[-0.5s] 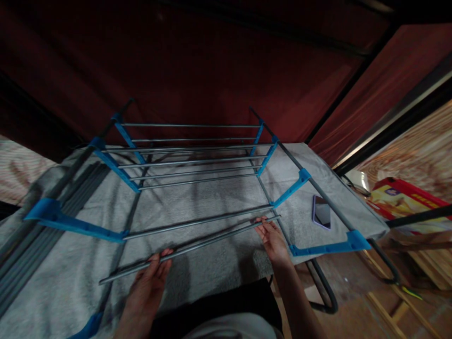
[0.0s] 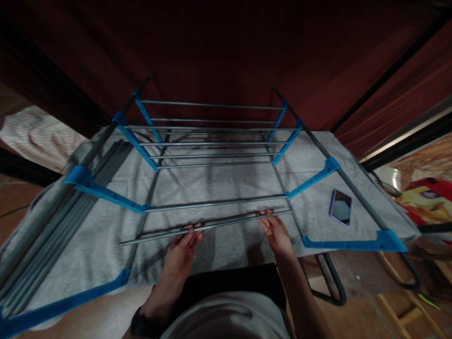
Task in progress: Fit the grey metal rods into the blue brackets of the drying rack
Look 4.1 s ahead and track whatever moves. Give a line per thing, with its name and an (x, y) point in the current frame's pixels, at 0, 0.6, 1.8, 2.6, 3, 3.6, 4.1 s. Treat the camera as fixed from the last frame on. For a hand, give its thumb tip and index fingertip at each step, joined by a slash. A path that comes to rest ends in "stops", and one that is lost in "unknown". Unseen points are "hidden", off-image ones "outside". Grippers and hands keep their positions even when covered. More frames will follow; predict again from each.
grey metal rod: (209, 227) (209, 225) (193, 215) (207, 83) (258, 194) (223, 220) (223, 224)
left hand: (196, 231)/(189, 230) (205, 226)/(200, 227) (241, 222)/(242, 217) (214, 201)/(215, 194) (219, 213)/(223, 205) (218, 224)/(224, 219) (210, 229)/(213, 225)
right hand: (268, 215)/(270, 214) (269, 216)/(270, 216) (269, 222)/(270, 222) (259, 222)/(257, 221) (271, 213)/(267, 212) (298, 202)/(300, 200) (295, 207)/(300, 210)

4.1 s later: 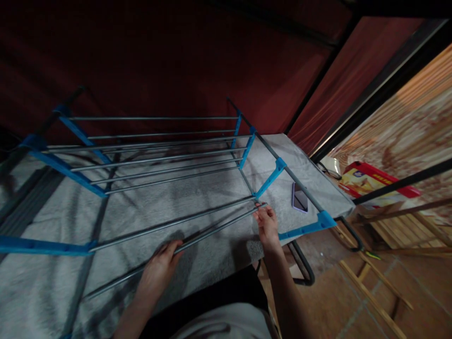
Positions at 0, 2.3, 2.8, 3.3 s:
grey metal rod: (192, 242) (197, 242) (200, 242) (205, 240)
left hand: (179, 251)/(183, 246) (93, 280)/(73, 284) (98, 279)/(87, 288) (98, 277)/(98, 286)

